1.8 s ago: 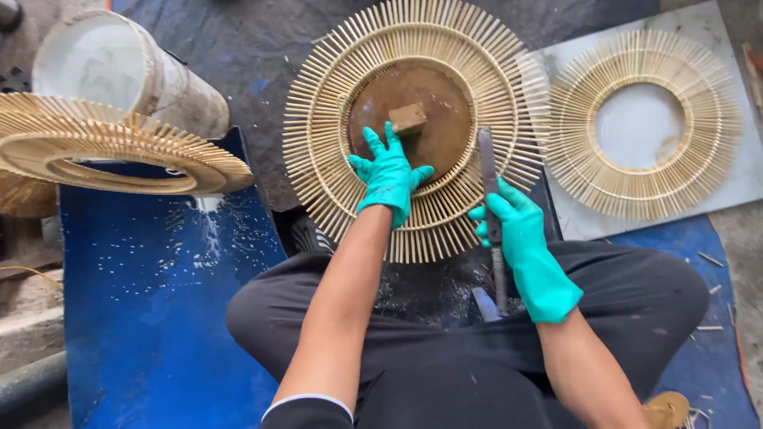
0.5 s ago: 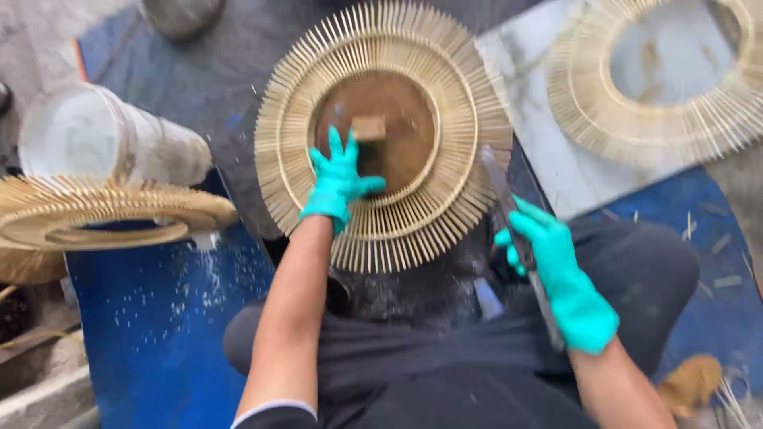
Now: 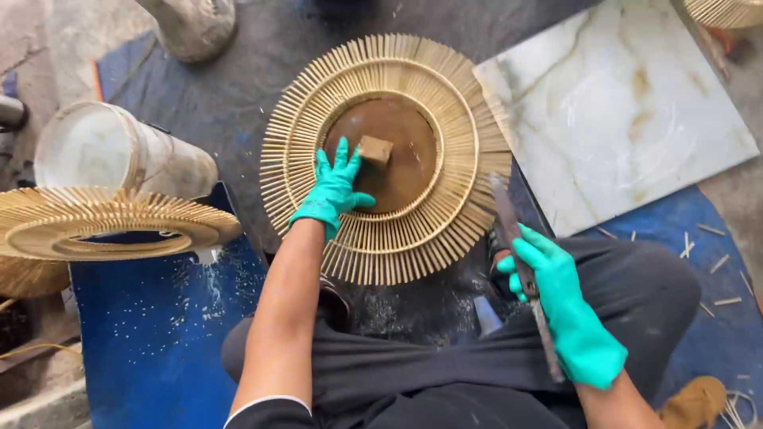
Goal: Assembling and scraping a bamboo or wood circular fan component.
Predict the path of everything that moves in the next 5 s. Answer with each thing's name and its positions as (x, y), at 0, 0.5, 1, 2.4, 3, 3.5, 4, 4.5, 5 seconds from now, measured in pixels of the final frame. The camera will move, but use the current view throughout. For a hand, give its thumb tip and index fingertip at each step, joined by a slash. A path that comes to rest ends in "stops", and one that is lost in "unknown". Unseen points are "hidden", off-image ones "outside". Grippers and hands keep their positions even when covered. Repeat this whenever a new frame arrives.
round bamboo spoke frame on wooden disc: (384, 157) (391, 162) (389, 166) (388, 168) (388, 168) (382, 171) (373, 168) stops
long dark metal knife: (526, 276) (519, 272) (508, 251) (528, 271) (495, 252) (523, 269) (516, 228) (488, 231) (487, 221)
left hand: (371, 198)/(357, 139) (408, 200)/(362, 150) (396, 206)/(366, 150) (395, 203)/(366, 152) (391, 209)/(369, 152) (372, 215)/(365, 159) (386, 203)/(348, 154) (380, 208)/(352, 153) (384, 201)/(342, 149)
right hand: (515, 235)/(510, 222) (514, 238)/(515, 222) (506, 225)/(506, 209) (518, 236)/(512, 224) (485, 221)/(479, 211) (516, 236)/(513, 224) (508, 196)/(509, 181) (468, 205)/(465, 194) (470, 201)/(466, 190)

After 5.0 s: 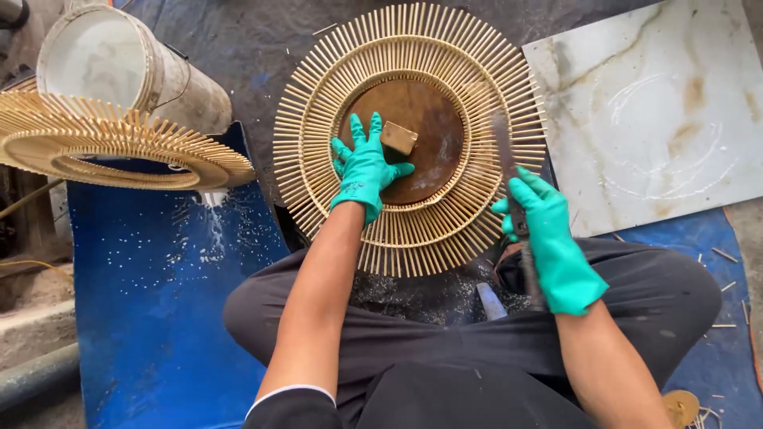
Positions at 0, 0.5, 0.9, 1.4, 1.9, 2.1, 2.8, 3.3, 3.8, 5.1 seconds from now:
round bamboo spoke frame on wooden disc: (405, 139) (388, 135) (390, 140) (392, 137) (390, 135) (387, 129) (394, 134) (398, 127) (401, 126) (408, 131)
long dark metal knife: (516, 210) (567, 214) (569, 264) (577, 279) (604, 273) (587, 250) (583, 257) (557, 251) (563, 248) (576, 274)
left hand: (410, 174)/(373, 113) (404, 166)/(355, 112) (402, 174)/(364, 109) (398, 170)/(368, 102) (398, 170)/(363, 108) (406, 163)/(358, 108) (404, 170)/(374, 100) (406, 156)/(370, 97) (399, 167)/(377, 103) (414, 175)/(379, 114)
right hand: (503, 187)/(499, 174) (570, 206)/(561, 182) (490, 228)/(483, 214) (487, 240)/(479, 221) (518, 231)/(512, 212) (513, 208)/(508, 186) (495, 227)/(485, 210) (494, 221)/(487, 196) (509, 220)/(499, 200) (506, 236)/(498, 212)

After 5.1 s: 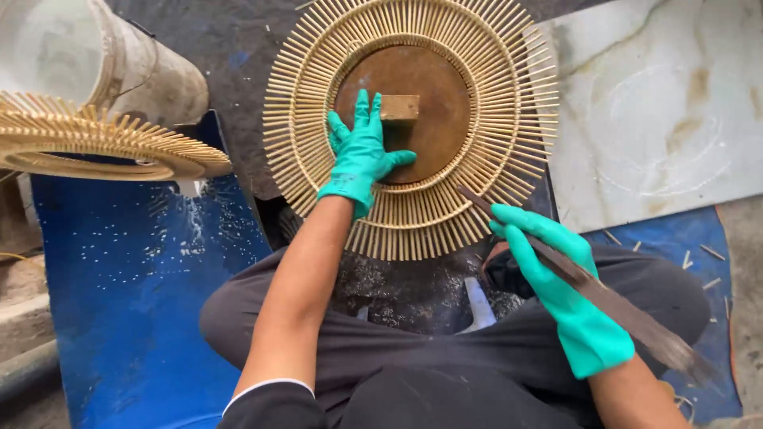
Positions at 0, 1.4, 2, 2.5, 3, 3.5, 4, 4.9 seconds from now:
round bamboo spoke frame on wooden disc: (407, 116) (424, 130) (418, 132) (412, 129) (410, 130) (423, 86) (409, 103) (358, 123)
long dark metal knife: (584, 282) (601, 293) (638, 229) (568, 237) (714, 246) (641, 323) (615, 310) (492, 146)
thin flat bamboo stick: hidden hidden hidden hidden hidden (609, 277) (605, 249) (458, 155)
left hand: (411, 164)/(375, 96) (405, 170)/(392, 107) (335, 170)/(314, 153) (393, 191)/(355, 133) (385, 190)/(352, 134) (400, 163)/(367, 118) (387, 172)/(356, 136) (365, 174)/(366, 159)
right hand: (511, 238)/(503, 211) (515, 246)/(510, 228) (601, 207)/(567, 211) (583, 204)/(587, 183) (726, 218)/(698, 196) (647, 295)/(637, 299) (606, 290)/(603, 291) (470, 158)/(472, 132)

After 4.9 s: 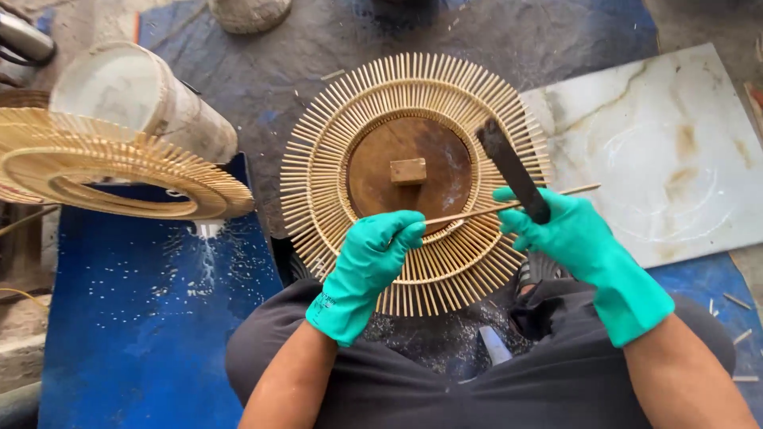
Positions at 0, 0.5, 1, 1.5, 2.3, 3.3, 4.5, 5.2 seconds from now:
round bamboo spoke frame on wooden disc: (412, 179) (397, 172) (402, 167) (398, 167) (399, 163) (393, 154) (400, 154) (406, 156)
long dark metal knife: (531, 200) (589, 185) (602, 166) (577, 176) (576, 171) (563, 217) (633, 179) (585, 185)
thin flat bamboo stick: (501, 207) (572, 211) (574, 174) (553, 181) (555, 184) (506, 209) (592, 176) (555, 197)
left hand: (418, 224)/(417, 211) (404, 224)/(356, 173) (400, 223)/(358, 178) (403, 224)/(356, 174) (406, 211)/(356, 161) (406, 207)/(364, 156) (408, 211)/(372, 160) (402, 214)/(376, 156)
right hand: (511, 211)/(510, 188) (562, 181)/(567, 193) (571, 167)/(573, 175) (550, 178)/(555, 186) (550, 176)/(558, 187) (508, 202)/(500, 200) (590, 180)/(595, 182) (550, 197)/(559, 210)

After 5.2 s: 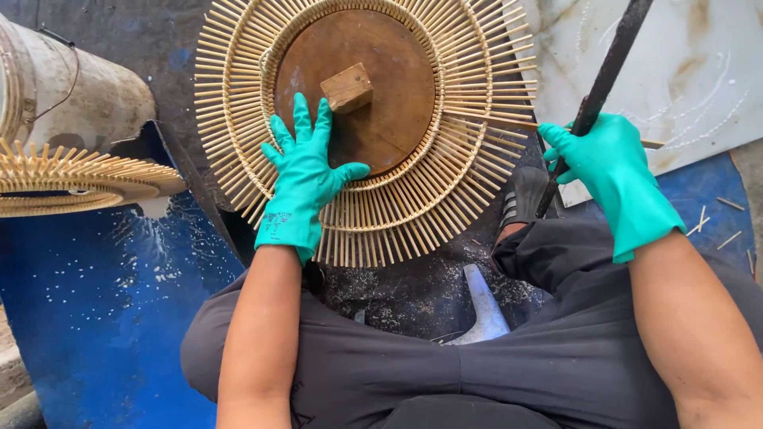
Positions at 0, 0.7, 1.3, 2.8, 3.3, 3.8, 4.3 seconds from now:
round bamboo spoke frame on wooden disc: (360, 98) (353, 88) (370, 111) (368, 101) (371, 104) (372, 109) (365, 104)
long dark metal knife: (590, 107) (604, 152) (629, 183) (662, 115) (629, 170) (682, 114) (599, 105)
thin flat bamboo stick: (552, 127) (492, 141) (526, 165) (595, 120) (540, 159) (609, 109) (558, 121)
right hand: (546, 129)/(557, 142) (517, 150)/(512, 128) (532, 151)/(531, 130) (589, 113)/(586, 116) (544, 152)/(539, 141) (618, 106)/(616, 102) (553, 118)/(560, 128)

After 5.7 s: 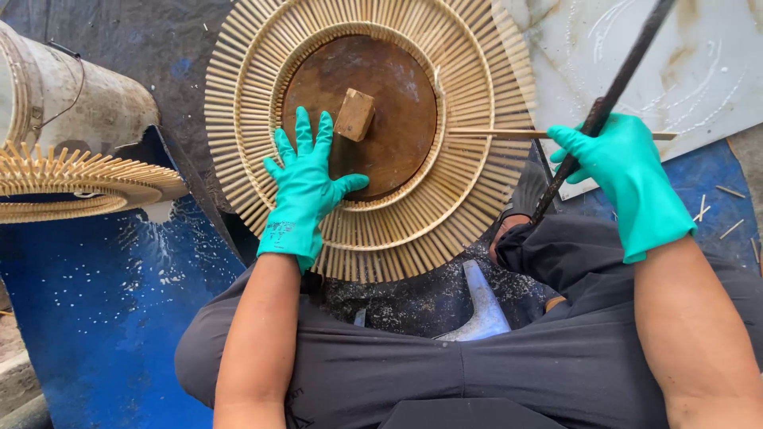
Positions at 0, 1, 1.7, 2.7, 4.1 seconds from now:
round bamboo spoke frame on wooden disc: (364, 119) (357, 122) (354, 124) (352, 129) (351, 117)
long dark metal knife: (602, 110) (618, 106) (580, 116) (610, 164) (601, 132)
thin flat bamboo stick: (560, 133) (571, 121) (549, 141) (542, 158) (551, 130)
right hand: (554, 130)/(564, 143) (564, 122)/(571, 136) (540, 138)/(558, 152) (546, 142)/(540, 127) (565, 114)/(556, 90)

